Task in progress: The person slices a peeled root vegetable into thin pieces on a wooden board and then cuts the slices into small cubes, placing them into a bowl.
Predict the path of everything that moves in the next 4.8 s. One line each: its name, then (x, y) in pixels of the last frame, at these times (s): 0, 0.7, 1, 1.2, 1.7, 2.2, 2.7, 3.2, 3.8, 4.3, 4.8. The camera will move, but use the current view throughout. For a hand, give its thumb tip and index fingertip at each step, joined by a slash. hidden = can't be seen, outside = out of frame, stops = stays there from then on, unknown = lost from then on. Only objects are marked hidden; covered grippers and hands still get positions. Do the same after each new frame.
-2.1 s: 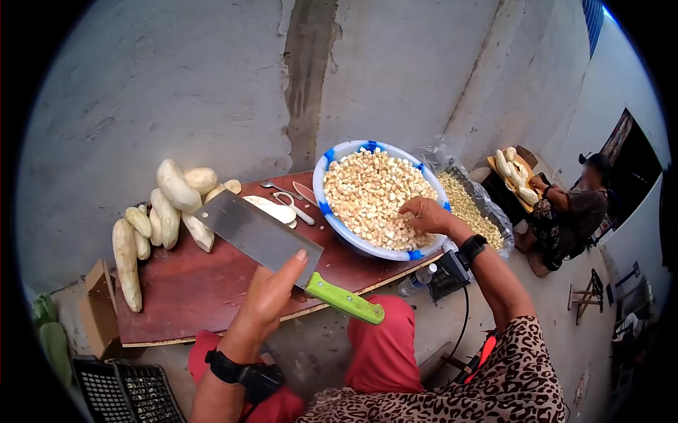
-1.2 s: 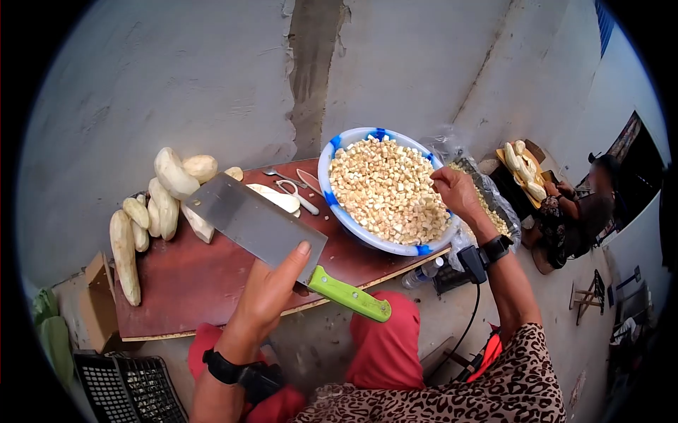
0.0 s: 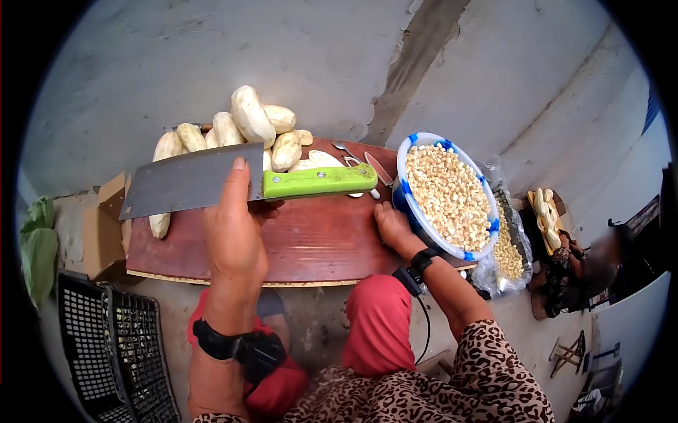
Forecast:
cleaver with green handle: (235, 180) (247, 176) (224, 174) (224, 173) (228, 177) (226, 176) (234, 178) (276, 171) (445, 152) (460, 166) (450, 167)
stack of long white vegetable slices: (323, 160) (323, 160) (323, 160) (323, 160) (323, 160) (323, 160) (323, 160) (323, 160) (323, 160) (338, 175) (331, 168)
left hand: (240, 161)/(253, 157) (251, 156)/(269, 154) (224, 155)/(239, 151) (223, 157)/(238, 150) (230, 158)/(245, 155) (228, 155)/(244, 151) (241, 157)/(256, 154) (326, 175)/(335, 178) (333, 197)/(322, 187) (323, 188)/(337, 162) (330, 195)/(324, 156)
right hand: (383, 219)/(380, 215) (381, 191)/(380, 185) (369, 174)/(365, 156) (371, 176)/(366, 163) (375, 183)/(374, 183) (375, 193)/(373, 193) (417, 180)/(410, 174) (351, 240)/(355, 183) (446, 207)/(447, 191) (458, 214)/(460, 201) (448, 216)/(450, 201)

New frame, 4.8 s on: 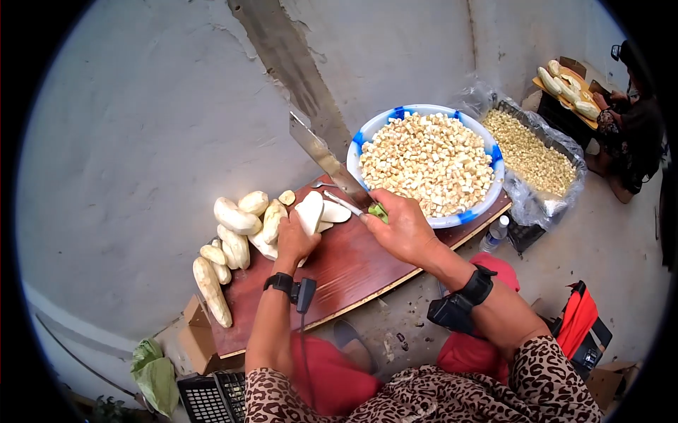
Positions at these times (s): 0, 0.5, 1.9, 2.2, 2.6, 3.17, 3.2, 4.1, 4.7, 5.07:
cleaver with green handle: (339, 172) (335, 235) (335, 254) (326, 258) (322, 261) (321, 258) (320, 256) (328, 258) (325, 253) (319, 258)
stack of long white vegetable slices: (308, 214) (322, 265) (321, 271) (315, 271) (306, 273) (299, 265) (298, 265) (302, 272) (305, 273) (296, 274)
left hand: (316, 237)/(294, 211) (321, 259)/(314, 262) (331, 272)/(323, 257) stops
right hand: (366, 217)/(368, 197) (368, 261)/(371, 252) (371, 271)/(370, 267) (362, 276)/(357, 267) (359, 281)/(355, 272) (351, 271)/(349, 265) (349, 269)/(347, 264) (360, 273)/(361, 268) (358, 268)/(359, 263) (351, 273)/(351, 267)

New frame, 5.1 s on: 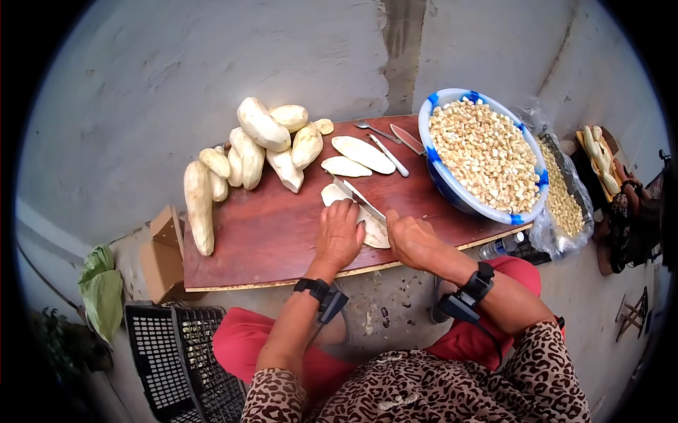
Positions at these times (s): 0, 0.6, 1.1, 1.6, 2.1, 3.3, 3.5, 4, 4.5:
cleaver with green handle: (364, 205) (351, 192) (375, 214) (365, 204) (377, 214) (350, 195) (341, 189) (369, 213) (366, 213)
right hand: (397, 233)/(398, 227) (379, 212)/(383, 210) (407, 240)/(410, 236) (396, 232)/(397, 227) (412, 241)/(413, 238) (381, 219)/(385, 215) (372, 216)/(376, 213) (403, 238)/(403, 234) (397, 241)/(396, 234)

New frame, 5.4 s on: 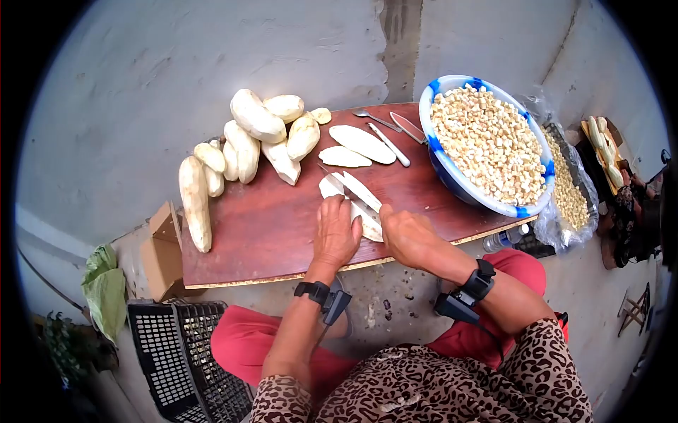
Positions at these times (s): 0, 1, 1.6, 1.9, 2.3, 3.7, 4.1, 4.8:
cleaver with green handle: (356, 200) (363, 210) (366, 210) (361, 204) (352, 205) (363, 214) (356, 210) (327, 189)
stack of long white vegetable slices: (354, 207) (356, 210) (357, 209) (354, 209) (351, 208) (356, 209) (354, 209) (346, 195)
right hand: (392, 231)/(391, 223) (396, 236)/(398, 230) (400, 239)/(401, 232) (396, 234)/(397, 227) (385, 231)/(388, 226) (401, 243)/(401, 237) (390, 238)/(393, 233) (356, 220)/(359, 215)

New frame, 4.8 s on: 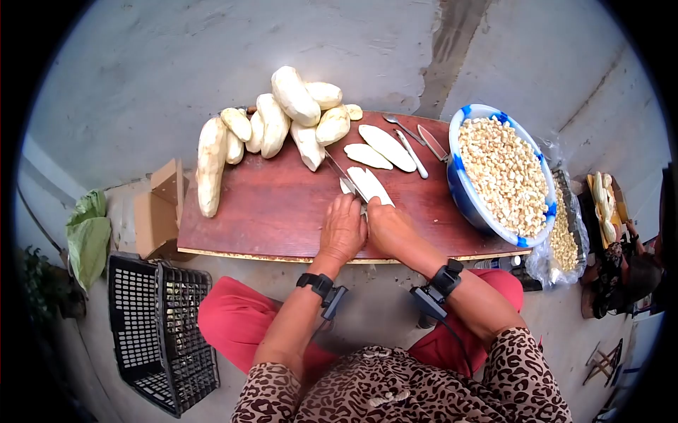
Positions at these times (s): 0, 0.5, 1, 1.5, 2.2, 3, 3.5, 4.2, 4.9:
cleaver with green handle: (352, 181) (373, 212) (372, 214) (370, 211) (360, 207) (375, 226) (408, 202) (439, 181) (438, 200)
stack of long white vegetable slices: (367, 191) (371, 204) (374, 204) (374, 204) (373, 201) (375, 206) (375, 206) (381, 210) (374, 210)
left hand: (363, 218)/(360, 205) (363, 218)/(358, 203) (363, 218)/(359, 202) (359, 224)/(358, 208) (358, 223)/(357, 211) (358, 224)/(357, 213) (352, 222)/(358, 199) (368, 221)/(387, 200) (367, 229)/(364, 201)
right hand: (373, 216)/(377, 213) (402, 241)/(405, 238) (402, 249)/(402, 243) (397, 243)/(400, 238) (387, 247)/(386, 224) (405, 265)/(403, 251) (427, 241)/(433, 221) (453, 227)/(458, 210) (453, 237)/(456, 227)

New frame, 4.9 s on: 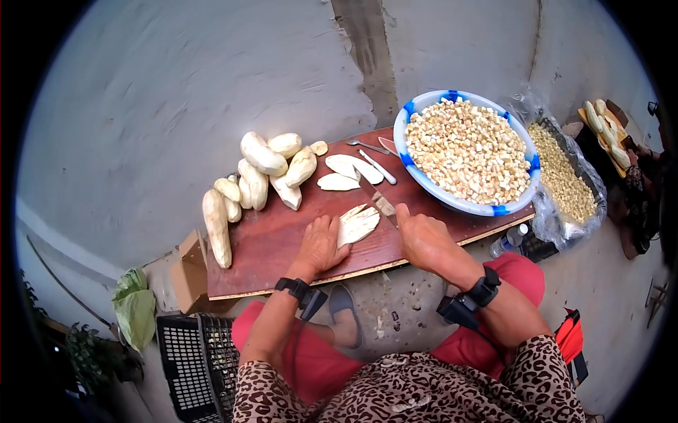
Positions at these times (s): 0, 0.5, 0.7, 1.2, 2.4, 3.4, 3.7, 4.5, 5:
cleaver with green handle: (381, 202) (381, 218) (379, 217) (366, 213) (361, 211) (358, 210) (354, 210) (356, 210) (347, 215)
stack of long white vegetable slices: (347, 227) (340, 227) (336, 226) (335, 231) (332, 234) (332, 232) (337, 228) stops
left hand: (347, 246)/(337, 222) (356, 243)/(339, 213) (362, 237)/(351, 206) (362, 229)/(355, 206) (362, 232)/(352, 210) (359, 236)/(348, 209) (357, 236)/(342, 208) (355, 240)/(341, 212) (355, 238)/(343, 215)
right hand: (408, 230)/(408, 220) (407, 239)/(407, 232) (405, 239)/(404, 233) (394, 245)/(393, 238) (385, 237)/(386, 231) (382, 236)/(383, 229) (383, 244)/(384, 235) (381, 245)/(381, 236) (371, 248)/(371, 242)

